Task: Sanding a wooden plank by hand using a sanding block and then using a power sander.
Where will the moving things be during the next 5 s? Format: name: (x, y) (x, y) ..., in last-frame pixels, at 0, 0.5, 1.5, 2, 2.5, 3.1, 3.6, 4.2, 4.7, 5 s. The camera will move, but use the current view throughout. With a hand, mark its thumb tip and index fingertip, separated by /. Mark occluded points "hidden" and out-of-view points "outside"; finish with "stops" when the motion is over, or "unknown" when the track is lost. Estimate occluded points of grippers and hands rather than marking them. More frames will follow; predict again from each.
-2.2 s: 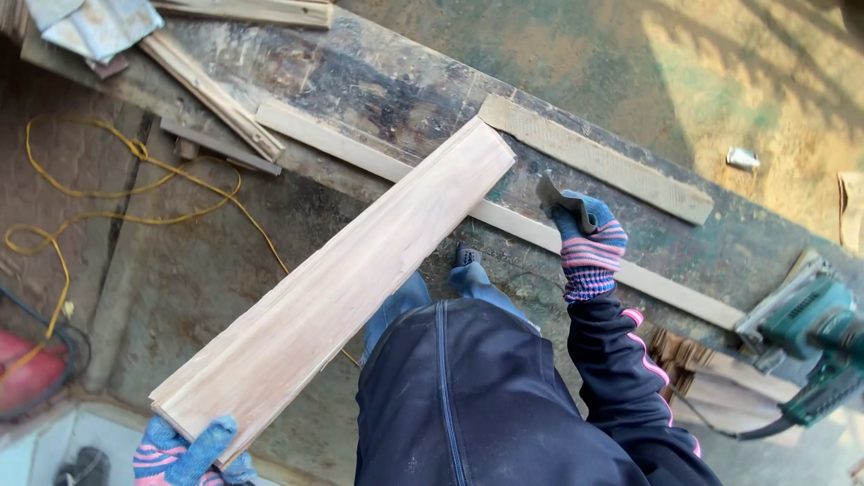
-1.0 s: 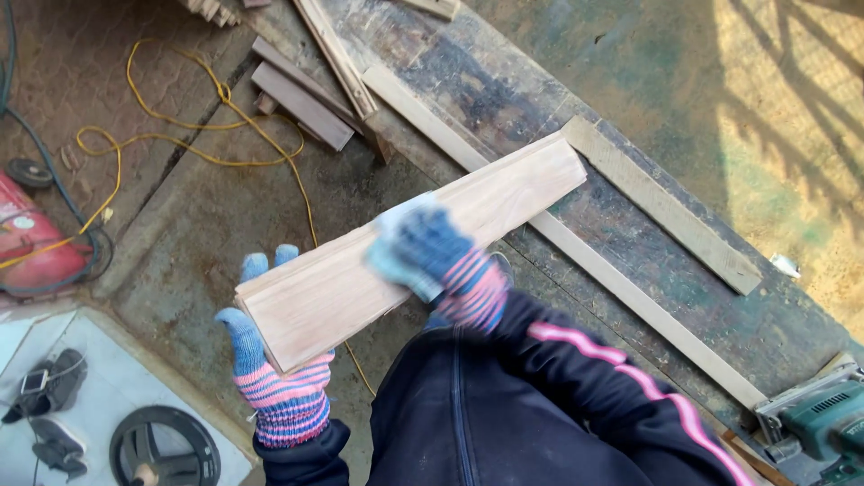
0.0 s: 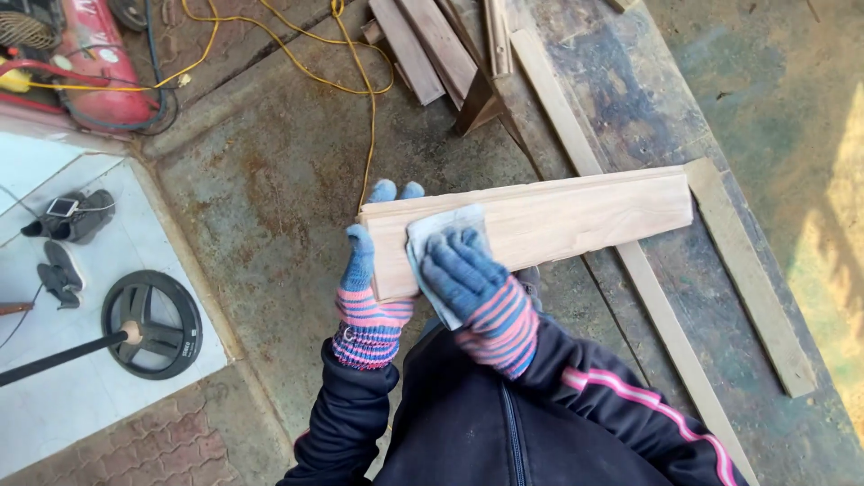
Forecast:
wide pale wooden plank: (533, 227) (527, 224) (502, 217) (514, 210) (531, 208) (539, 204) (533, 207) (511, 224) (500, 227) (496, 228)
folded blue-grey sandpaper: (443, 250) (402, 257) (473, 241) (641, 194) (654, 174) (617, 203) (548, 222) (364, 278) (389, 278) (376, 277)
left hand: (349, 230)/(388, 187) (331, 232)/(393, 190) (314, 225)/(373, 183) (324, 199)/(376, 167) (358, 188)/(394, 161) (358, 180)/(400, 150) (354, 186)/(399, 155) (325, 230)/(371, 184) (326, 232)/(374, 188) (328, 232)/(379, 189)
right hand: (462, 291)/(440, 258) (422, 296)/(402, 257) (452, 290)/(449, 248) (618, 229)/(621, 192) (632, 189)/(637, 173) (604, 231)/(609, 199) (567, 251)/(566, 220) (394, 298)/(368, 284) (416, 303)/(384, 285) (397, 309)/(370, 289)

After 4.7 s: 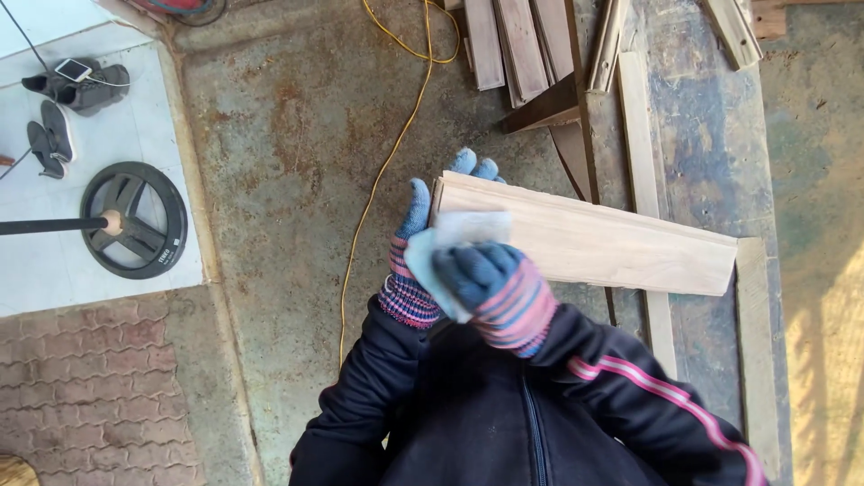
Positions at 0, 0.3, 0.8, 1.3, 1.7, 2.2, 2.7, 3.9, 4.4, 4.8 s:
folded blue-grey sandpaper: (450, 250) (438, 245) (459, 249) (492, 257) (526, 236) (540, 234) (559, 228) (458, 246) (513, 253) (525, 258)
left hand: (409, 179)/(469, 154) (412, 181)/(473, 157) (411, 181)/(469, 158) (405, 181)/(464, 158) (404, 189)/(460, 165) (408, 186)/(466, 161) (400, 181)/(458, 157) (415, 169)/(476, 149) (413, 160)/(466, 140) (412, 159)/(464, 139)
right hand: (465, 285)/(445, 255) (445, 283)/(429, 254) (464, 287)/(445, 254) (480, 290)/(464, 260) (507, 275)/(493, 245) (511, 266)/(511, 235) (526, 248)/(529, 215) (456, 282)/(454, 244) (522, 288)/(527, 247) (521, 287)/(530, 253)

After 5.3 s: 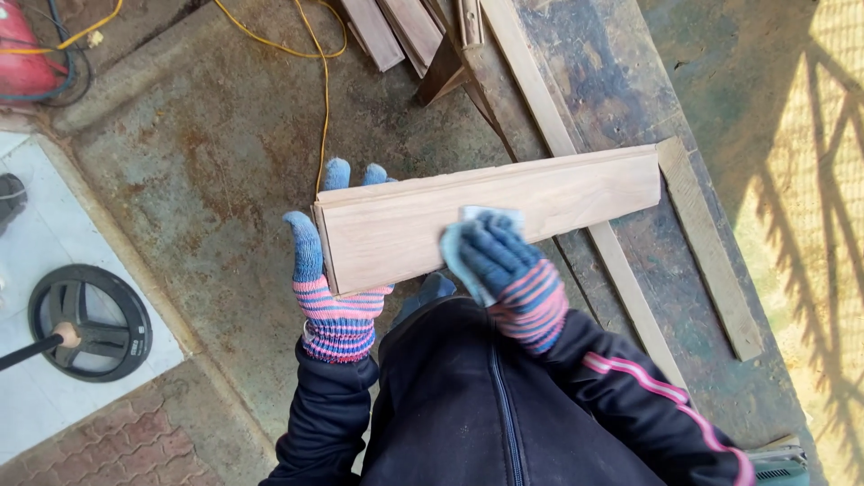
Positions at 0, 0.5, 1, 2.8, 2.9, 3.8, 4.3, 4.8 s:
wide pale wooden plank: (494, 208) (493, 210) (550, 198) hidden hidden (617, 226) (623, 231) (625, 223)
folded blue-grey sandpaper: (477, 246) (542, 218) (556, 180) (602, 189) (633, 179) (733, 345) (734, 373) (653, 278)
left hand: (286, 220)/(339, 170) (288, 216)/(342, 168) (330, 203)/(367, 155) unknown
right hand: (484, 275)/(470, 241) (539, 234)/(535, 211) (550, 202)/(555, 171) (590, 208)/(599, 183) (617, 202)/(625, 177) (735, 348)/(748, 346) (724, 372)/(734, 372) (652, 291)/(674, 283)

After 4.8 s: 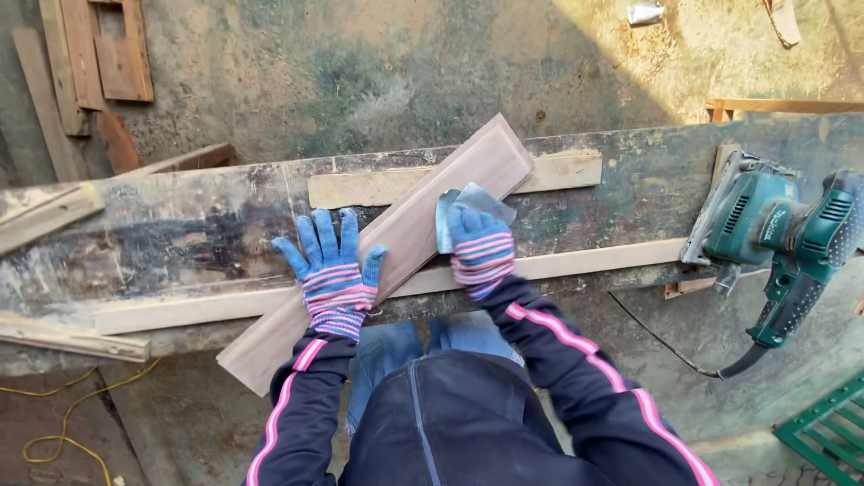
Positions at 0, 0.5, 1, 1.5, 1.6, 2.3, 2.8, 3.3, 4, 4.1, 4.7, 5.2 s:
wide pale wooden plank: (382, 251) (390, 249) (384, 255) (376, 271) (377, 275) (377, 275) (377, 275) (377, 275) (383, 276) (382, 270) (380, 265) (383, 271)
folded blue-grey sandpaper: (468, 215) (500, 180) (526, 193) (498, 275) (482, 286) (462, 296) (483, 316) (474, 383) (490, 208) (472, 231) (522, 191) (477, 203)
left hand: (384, 253)/(344, 212) (381, 254)/(342, 213) (379, 261)/(340, 221) (383, 280)/(334, 243) (405, 304)/(342, 253) (444, 307)/(444, 295) (451, 316)/(459, 299) (466, 345)/(478, 338) (407, 284)/(370, 234) (409, 282)/(373, 232) stops
right hand: (485, 219)/(485, 189) (473, 205)/(480, 190) (524, 189)/(522, 175) (509, 266)/(492, 254) (488, 287)/(473, 277) (486, 393)/(521, 346) (486, 374)/(563, 291) (484, 391)/(462, 365) (496, 219)/(498, 201) (472, 233)/(470, 219) (517, 198)/(515, 186) (475, 226)/(480, 194)

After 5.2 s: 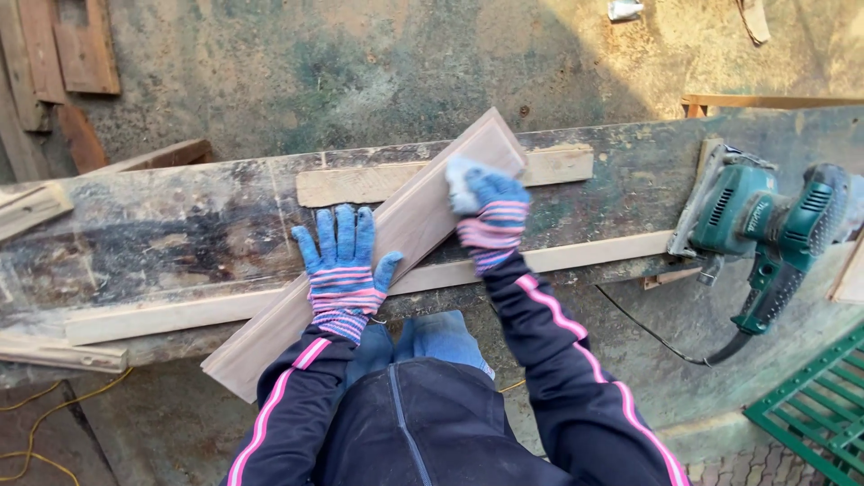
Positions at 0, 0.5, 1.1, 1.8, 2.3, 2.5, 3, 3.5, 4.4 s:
folded blue-grey sandpaper: (467, 185) (447, 225) (468, 197) (464, 202) (502, 143) (470, 178) (489, 154) (482, 163) (445, 189)
right hand: (465, 208)/(471, 176) (462, 225)/(460, 198) (481, 201)/(487, 191) (467, 220)/(471, 207) (458, 200)/(462, 201) (492, 177)/(492, 178) (478, 195)/(478, 193) (467, 201)/(474, 194) (450, 207)/(461, 211)

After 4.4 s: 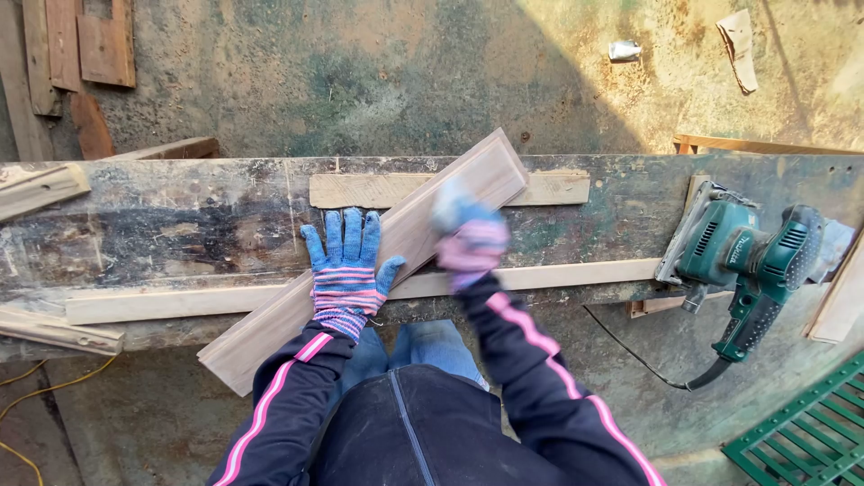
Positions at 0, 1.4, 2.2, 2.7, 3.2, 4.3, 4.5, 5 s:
wide pale wooden plank: (369, 259) (356, 286) (355, 281) (357, 277) (352, 273) (373, 256) stops
folded blue-grey sandpaper: (452, 204) (404, 234) (497, 189) (461, 214) (408, 259) (309, 321) (429, 238) (376, 244)
left hand: (402, 263)/(371, 212) (346, 302)/(297, 275) (347, 299)/(301, 270) (346, 296)/(300, 266) (345, 294)/(299, 265) (252, 340)/(265, 340) (257, 339)/(266, 339) (260, 338)/(265, 335)
right hand: (456, 222)/(466, 226) (420, 251)/(409, 226) (499, 207)/(496, 187) (479, 229)/(473, 209) (437, 269)/(430, 244) (338, 323)/(312, 309) (426, 251)/(417, 239) (385, 263)/(367, 242)

